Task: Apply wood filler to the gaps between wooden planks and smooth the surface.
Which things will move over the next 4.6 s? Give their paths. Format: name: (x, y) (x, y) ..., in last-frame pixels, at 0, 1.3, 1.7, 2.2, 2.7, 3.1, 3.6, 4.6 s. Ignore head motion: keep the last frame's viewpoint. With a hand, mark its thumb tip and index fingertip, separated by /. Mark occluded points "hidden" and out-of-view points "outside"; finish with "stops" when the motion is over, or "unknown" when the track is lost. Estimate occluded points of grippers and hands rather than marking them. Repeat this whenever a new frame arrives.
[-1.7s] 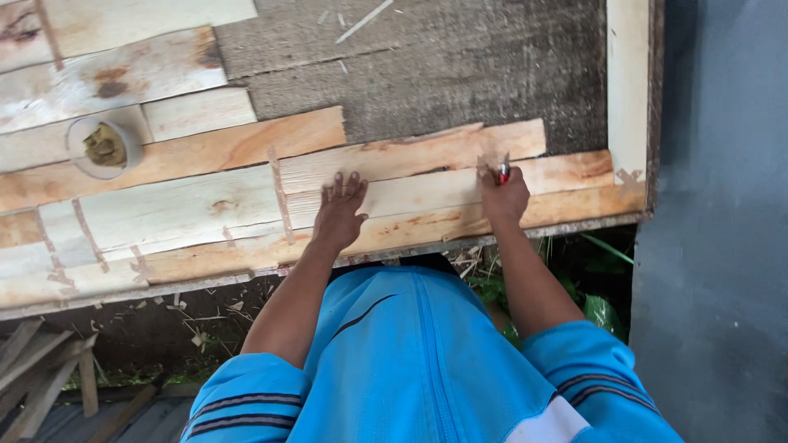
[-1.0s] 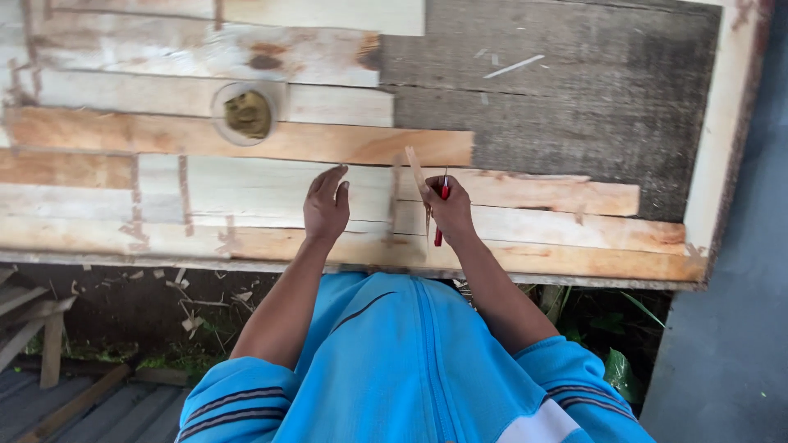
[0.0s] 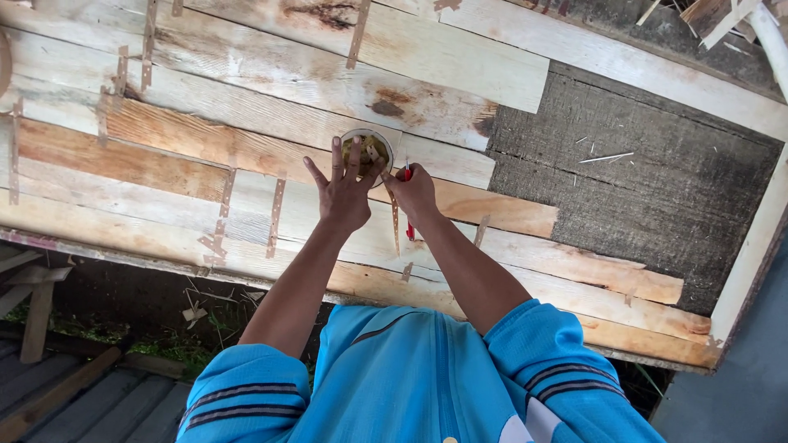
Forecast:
red utility knife: (408, 197) (577, 370) (580, 359) (585, 358) (593, 348) (597, 349) (627, 364) (615, 320)
long perforated brown tape strip: (394, 212) (538, 346) (539, 346) (540, 346) (538, 344) (540, 344) (598, 339) (575, 311)
left hand: (360, 199)/(382, 163) (531, 312)/(567, 305) (557, 326)/(593, 322) (560, 340)/(599, 326) (579, 333)/(605, 326) (578, 333)/(600, 326) (575, 331)/(592, 330) (567, 331)/(588, 327)
right hand: (383, 178)/(398, 180) (582, 342)/(579, 345) (578, 337)/(574, 336) (584, 338)/(576, 336) (589, 341)/(580, 343) (593, 342)/(584, 345) (620, 355)/(610, 354) (606, 315)/(607, 322)

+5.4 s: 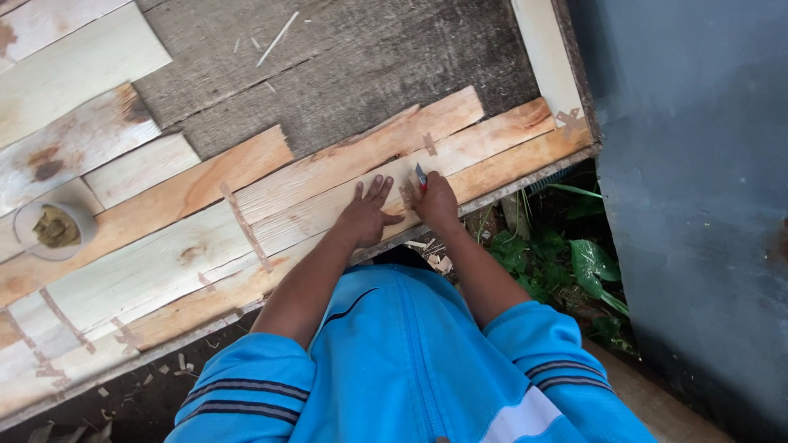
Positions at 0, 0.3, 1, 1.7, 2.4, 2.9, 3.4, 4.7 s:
red utility knife: (422, 185) (418, 207) (268, 240) (190, 279) (216, 249) (326, 156) (322, 153) (308, 146)
long perforated brown tape strip: (408, 196) (400, 209) (286, 222) (181, 262) (175, 269) (170, 280) stops
long orange wood veneer strip: (117, 224) (117, 224) (117, 224) (117, 224) (117, 224) (108, 242) (104, 239) (62, 254)
left hand: (382, 226)/(402, 220) (382, 231)/(388, 209) (242, 241)/(243, 239) (95, 295)/(97, 295) (131, 275)/(99, 264) (246, 218)/(208, 194) (253, 217)/(210, 191) (225, 217)/(197, 198)
right hand: (409, 202)/(425, 187) (393, 213)/(407, 197) (244, 254)/(250, 232) (165, 288)/(170, 282) (193, 250)/(198, 240) (302, 147)/(316, 145) (302, 155)/(318, 152) (289, 143)/(303, 133)

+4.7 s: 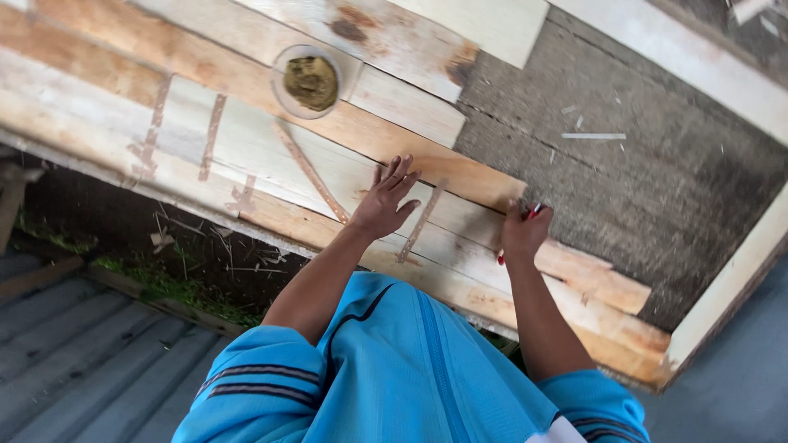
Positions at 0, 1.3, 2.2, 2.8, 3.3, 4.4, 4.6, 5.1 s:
red utility knife: (522, 221) (276, 110) (261, 100) (260, 99) (274, 104) (292, 113) (298, 116) (312, 123)
long orange wood veneer strip: (295, 105) (233, 85) stops
left hand: (420, 203)/(422, 172) (274, 148)/(221, 94) (276, 148)/(221, 83) (274, 143)/(218, 82) stops
right hand: (512, 204)/(529, 210) (278, 117)/(286, 116) (275, 110)/(274, 105) (272, 111)/(274, 107) (287, 119)/(288, 110) (311, 126)/(308, 119) (315, 126)/(313, 121) (324, 133)/(326, 128)

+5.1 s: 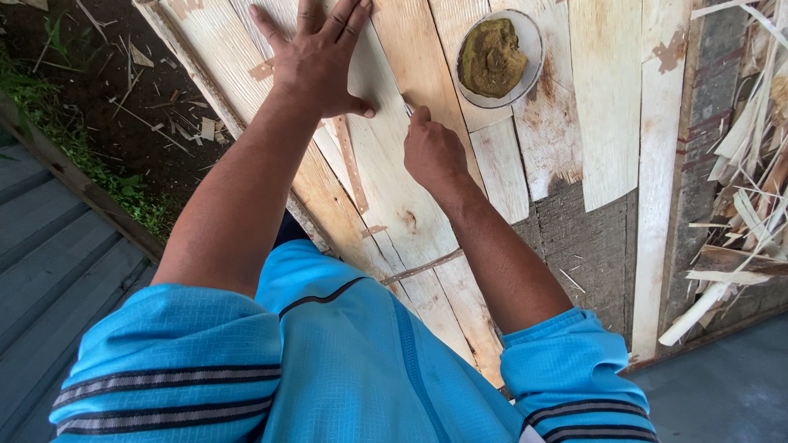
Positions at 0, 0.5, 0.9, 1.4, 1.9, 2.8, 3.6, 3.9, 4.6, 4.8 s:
red utility knife: (410, 111) (414, 123) (421, 138) (432, 166) (421, 149) (404, 118) (405, 116) (399, 125) (400, 141) (403, 138)
left hand: (375, 115)/(370, 1) (374, 114)/(371, 3) (375, 113)/(371, 2) (373, 112)/(369, 3) (378, 123)/(385, 15) (369, 122)/(382, 20) stops
right hand: (414, 132)/(420, 128) (417, 145)/(423, 141) (422, 158)/(430, 156) (435, 187)/(443, 178) (419, 152)/(426, 132) (399, 126)/(408, 104) (399, 124)/(401, 98) (390, 130)/(404, 96) (390, 136)/(409, 115) (394, 139)/(408, 112)

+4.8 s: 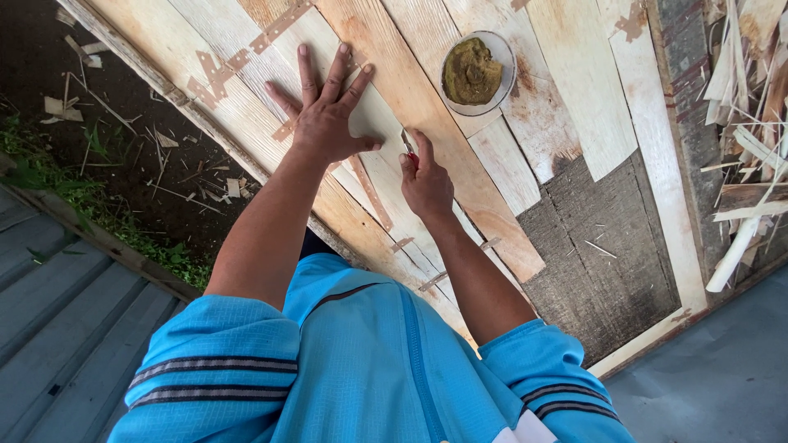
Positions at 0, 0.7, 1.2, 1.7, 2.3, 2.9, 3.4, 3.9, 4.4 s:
red utility knife: (411, 154) (414, 144) (424, 170) (413, 147) (406, 143) (404, 142) (407, 144) (418, 144) (405, 127)
right hand: (404, 157)/(411, 131) (412, 149)/(409, 129) (404, 157)/(407, 129) (408, 151)/(416, 126) (401, 153)/(405, 126) (399, 154)/(404, 127) (403, 154)/(408, 129) (416, 151)/(417, 148) (407, 134)/(402, 115)

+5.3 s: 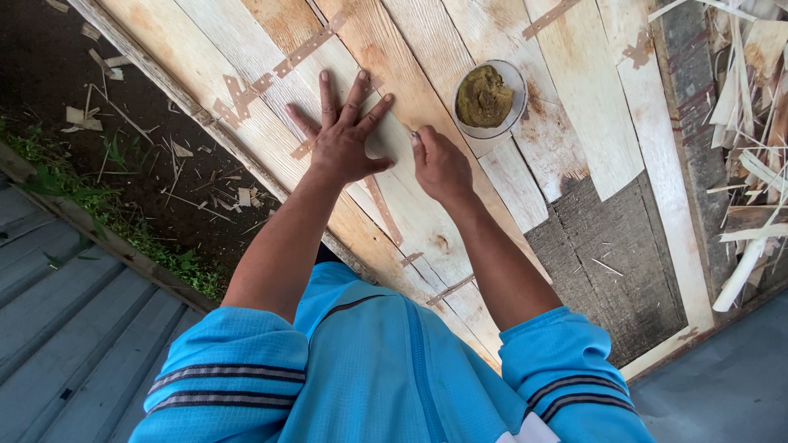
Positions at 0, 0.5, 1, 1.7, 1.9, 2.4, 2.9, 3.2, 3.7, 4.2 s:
red utility knife: (415, 138) (410, 142) (409, 141) (404, 135) (404, 136) (397, 147) (387, 181) (390, 181) (393, 184) (388, 190)
left hand: (392, 167)/(393, 92) (392, 167)/(392, 92) (392, 169)/(392, 91) (393, 164)/(390, 96) (392, 161)/(390, 96) (381, 162)/(388, 94) (364, 136)/(393, 83) (358, 124)/(392, 80) (359, 107)/(389, 78) (355, 106)/(388, 77)
right hand: (416, 140)/(421, 143) (409, 144)/(414, 146) (408, 146)/(413, 147) (403, 139)/(408, 142) (403, 140)/(408, 144) (392, 149)/(407, 122) (377, 140)/(397, 116) (379, 136)/(396, 116) (384, 140)/(406, 119) (385, 152)/(409, 133)

